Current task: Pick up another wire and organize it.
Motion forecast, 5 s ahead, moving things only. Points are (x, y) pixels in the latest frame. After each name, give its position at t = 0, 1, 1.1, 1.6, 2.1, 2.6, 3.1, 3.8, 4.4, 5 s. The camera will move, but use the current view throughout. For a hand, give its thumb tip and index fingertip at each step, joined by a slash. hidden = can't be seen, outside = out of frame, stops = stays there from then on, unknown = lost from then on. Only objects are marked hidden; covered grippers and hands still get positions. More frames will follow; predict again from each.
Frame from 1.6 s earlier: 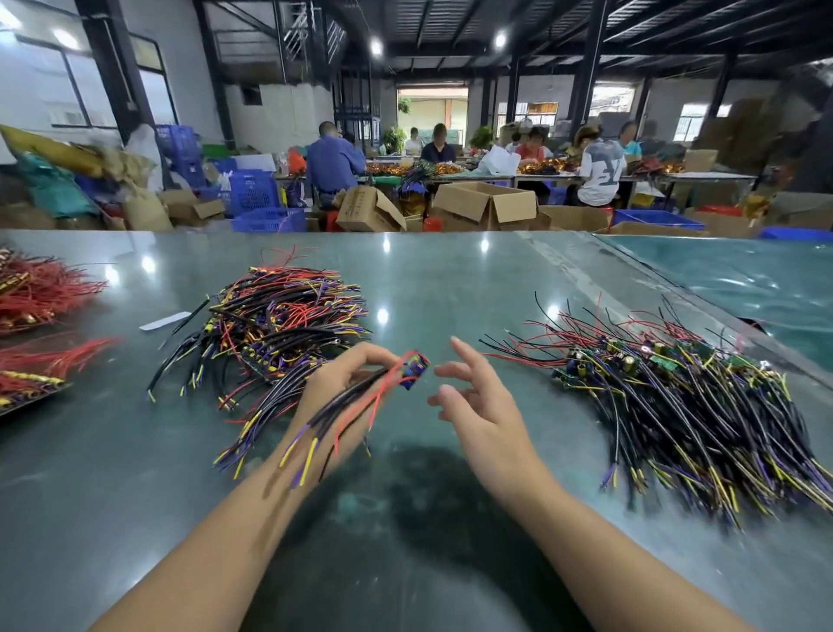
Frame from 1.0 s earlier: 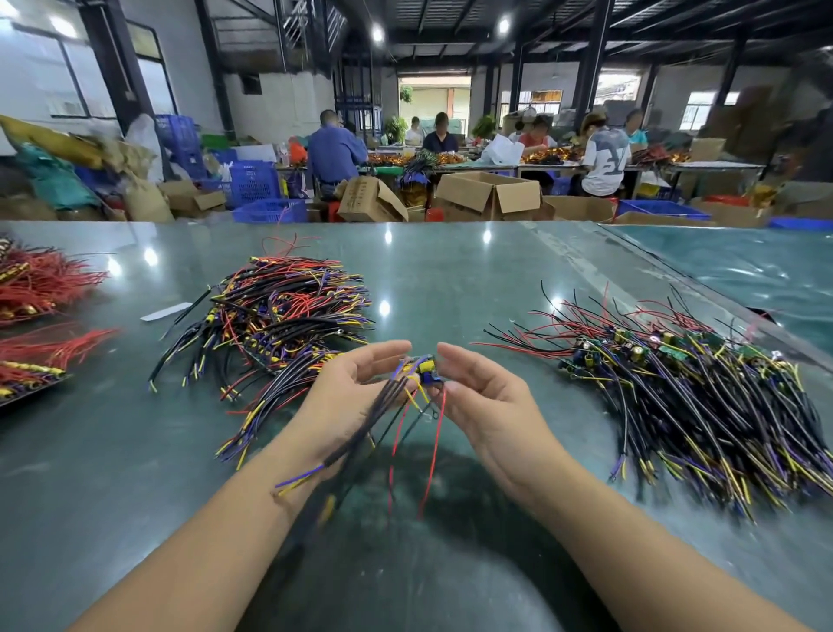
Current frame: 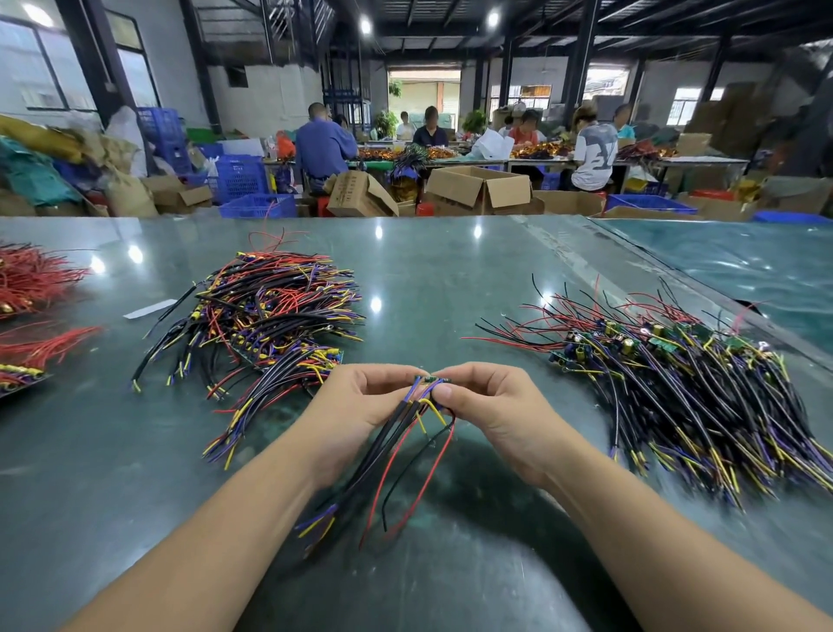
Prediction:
wire harness with small circuit board: (414, 412) (412, 416) (414, 417) (412, 420) (427, 413) (439, 394) (437, 397) (414, 414) (421, 393) (438, 405)
wire harness with small circuit board: (397, 414) (393, 422) (392, 419) (392, 413) (383, 403) (352, 390) (348, 408) (339, 450) stops
left hand: (432, 393)/(434, 387) (426, 394)/(432, 390) (428, 394)/(434, 390) (427, 392)/(439, 394) (418, 390)/(432, 381) (352, 358)/(354, 339) (431, 396)/(445, 374) (397, 368)/(399, 383) (396, 359)/(398, 365) (409, 369)/(420, 371)
right hand: (432, 394)/(428, 384) (436, 393)/(428, 386) (438, 392)/(430, 385) (439, 398)/(429, 390) (443, 384)/(431, 380) (451, 372)/(440, 373) (440, 385)/(432, 383) (412, 434)/(403, 417) (433, 410)/(421, 390) (428, 382)/(429, 370)

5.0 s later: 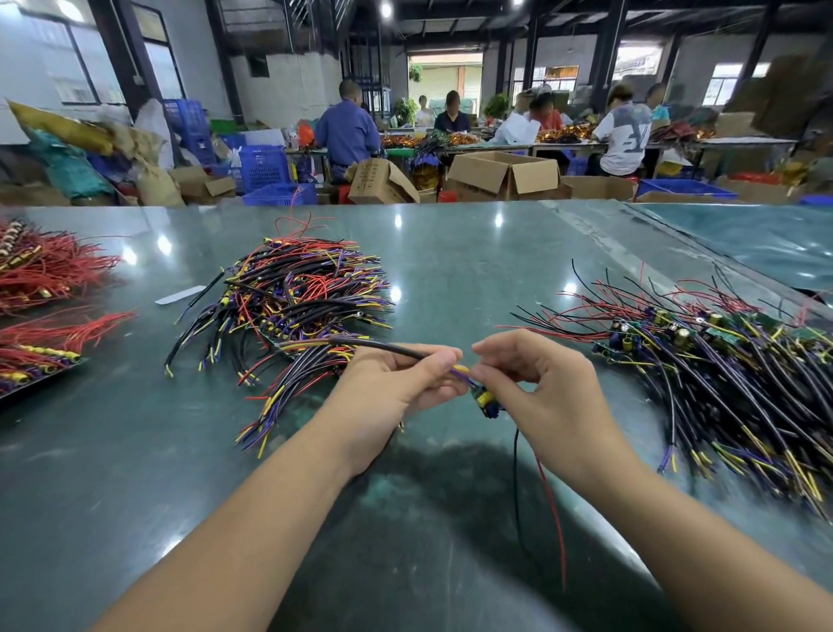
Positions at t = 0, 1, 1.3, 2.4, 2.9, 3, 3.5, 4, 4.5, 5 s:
wire harness with small circuit board: (482, 395) (470, 397) (476, 397) (455, 364) (453, 361) (455, 359) (469, 376) (462, 364) (441, 357) (418, 339)
left hand: (450, 356)/(462, 359) (443, 353)/(451, 351) (456, 368)/(462, 362) (437, 349)/(441, 353) (438, 349)/(435, 352) (442, 351)/(440, 353) (462, 365)/(463, 364) (448, 353)/(449, 356) (425, 343)/(424, 344) (400, 330)/(399, 329)
right hand: (470, 371)/(472, 357) (458, 374)/(461, 388) (462, 378)/(466, 392) (494, 365)/(489, 371) (480, 382)/(483, 386) (478, 376)/(482, 389) (493, 380)/(496, 397) (528, 384)/(537, 394) (529, 375)/(538, 387) (526, 346)/(544, 367)

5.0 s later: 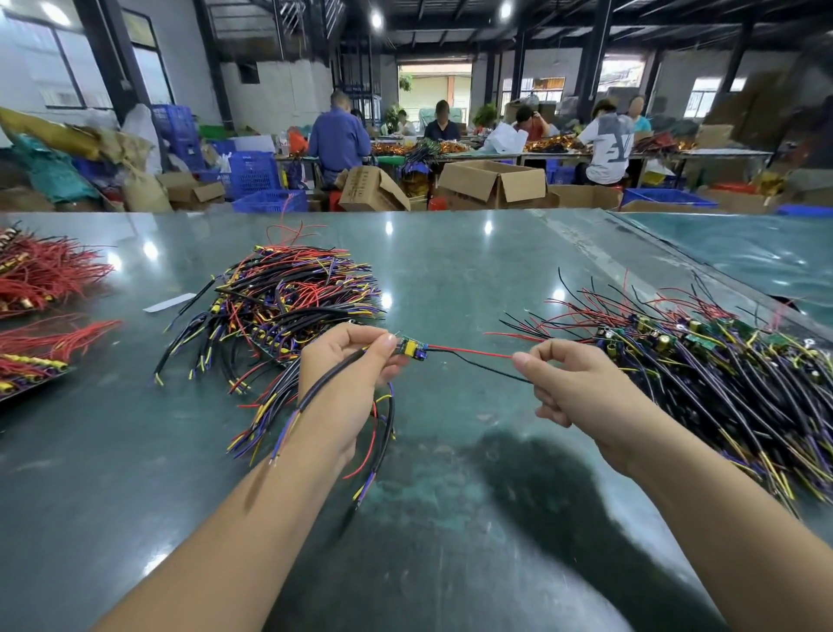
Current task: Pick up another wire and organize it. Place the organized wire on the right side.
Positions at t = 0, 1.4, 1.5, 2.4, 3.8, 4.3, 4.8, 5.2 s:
wire harness with small circuit board: (409, 348) (410, 331) (404, 330) (504, 369) hidden hidden hidden hidden
wire harness with small circuit board: (387, 424) (387, 424) (387, 424) (387, 424) (387, 408) (378, 402) (367, 336) (466, 368)
left hand: (391, 339)/(390, 338) (380, 327)/(381, 322) (375, 325)/(377, 317) (474, 405)/(519, 335) (359, 390)/(399, 366) (368, 382)/(388, 362) (375, 341)/(368, 325) (457, 399)/(454, 392)
right hand: (513, 354)/(530, 375) (542, 327)/(539, 341) (529, 342)/(525, 349) (506, 343)/(482, 344) (490, 386)/(463, 365) (484, 389)/(454, 370) (476, 359)/(469, 360) (461, 353)/(448, 368)

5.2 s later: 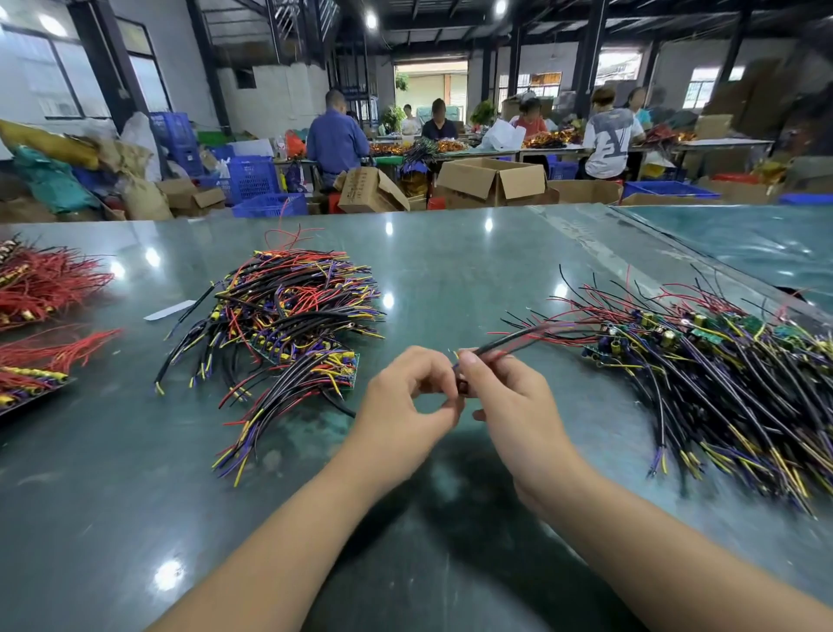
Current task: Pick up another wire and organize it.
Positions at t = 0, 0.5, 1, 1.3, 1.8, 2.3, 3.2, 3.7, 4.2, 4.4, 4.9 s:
wire harness with small circuit board: (466, 371) (457, 386) (465, 382) (475, 367) (476, 366) (459, 375) (449, 381) (465, 392) (463, 376) (462, 380) (449, 379)
left hand: (460, 401)/(456, 394) (447, 388)/(444, 388) (439, 379)/(436, 360) (422, 353)/(442, 356) (434, 380)/(425, 366) (434, 374)/(418, 364) (428, 371)/(439, 370) (444, 390)/(449, 399) (436, 371)/(444, 389) (429, 372)/(441, 387) (421, 357)/(429, 348)
right hand: (462, 355)/(449, 370) (458, 361)/(441, 358) (469, 360)/(464, 321) (490, 340)/(468, 352) (502, 332)/(478, 354) (462, 355)/(455, 349) (457, 385)/(448, 370) (464, 379)/(458, 377) (448, 390)/(450, 367) (446, 392)/(446, 372) (437, 403)/(434, 371)

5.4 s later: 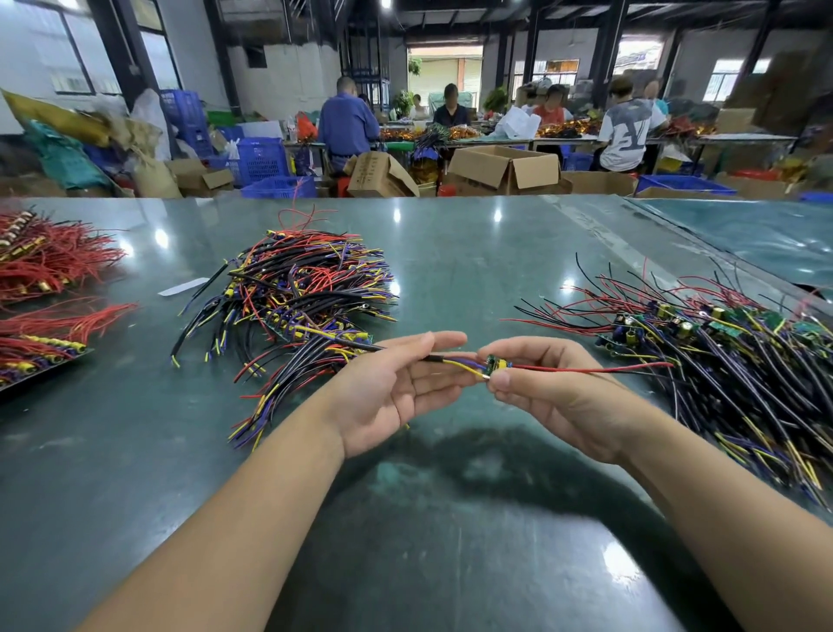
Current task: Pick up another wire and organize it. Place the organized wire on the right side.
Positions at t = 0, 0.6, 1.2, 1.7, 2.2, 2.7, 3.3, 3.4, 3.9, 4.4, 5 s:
wire harness with small circuit board: (492, 366) (465, 353) (462, 348) (475, 352) (461, 348) (509, 321) (584, 302) (603, 295) (711, 245) (733, 287) (760, 341)
bundle of wires on circuit board strip: (303, 361) (303, 361) (303, 361) (303, 361) (303, 361) (303, 361) (303, 361) (303, 361) (303, 361) (303, 361) (323, 361)
left hand: (436, 338)/(467, 339) (458, 349)/(460, 337) (450, 352)/(461, 337) (459, 352)/(476, 337) (448, 348)/(462, 333) (433, 313)/(467, 314) (396, 292)/(460, 313) (418, 305)/(460, 315) (426, 323)/(453, 329) (348, 318)/(372, 296) (328, 383)/(371, 370)
right hand: (489, 386)/(479, 359) (498, 345)/(501, 345) (480, 348)/(496, 360) (522, 323)/(488, 350) (591, 311)/(553, 323) (510, 320)/(495, 332) (596, 298)/(586, 303) (623, 291)/(603, 291) (734, 211)/(673, 245) (632, 324)/(647, 303) (538, 350)/(524, 342)

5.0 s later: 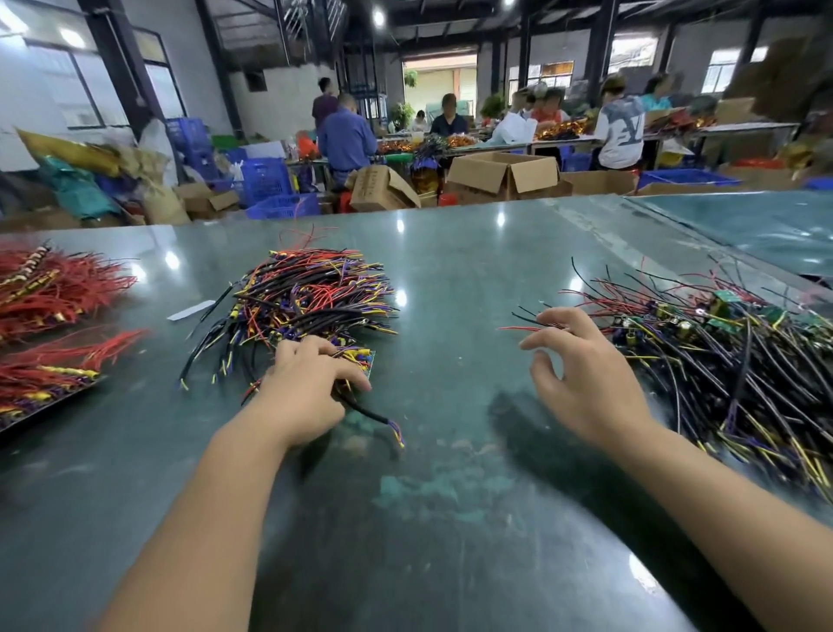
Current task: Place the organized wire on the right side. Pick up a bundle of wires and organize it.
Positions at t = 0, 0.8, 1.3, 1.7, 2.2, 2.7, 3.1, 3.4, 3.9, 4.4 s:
bundle of wires on circuit board strip: (325, 378) (330, 381) (328, 405) (383, 381) (412, 377) (441, 412) (449, 439) (464, 432) (482, 450) (489, 449)
left hand: (331, 399)/(373, 384) (338, 353)/(345, 351) (360, 373)/(355, 347) (390, 347)/(391, 330) (425, 345)/(419, 313) (457, 359)/(471, 352) (471, 371)/(475, 362) (456, 352)/(472, 367) (455, 398)/(469, 399) (465, 388)/(481, 387)
right hand: (536, 357)/(522, 350) (527, 369)/(508, 376) (493, 382)/(479, 384) (464, 402)/(478, 414) (534, 366)/(470, 367) (492, 365)/(461, 364) (476, 387)/(461, 391) (472, 391)/(464, 385) (486, 405)/(468, 399) (482, 392)/(473, 395)

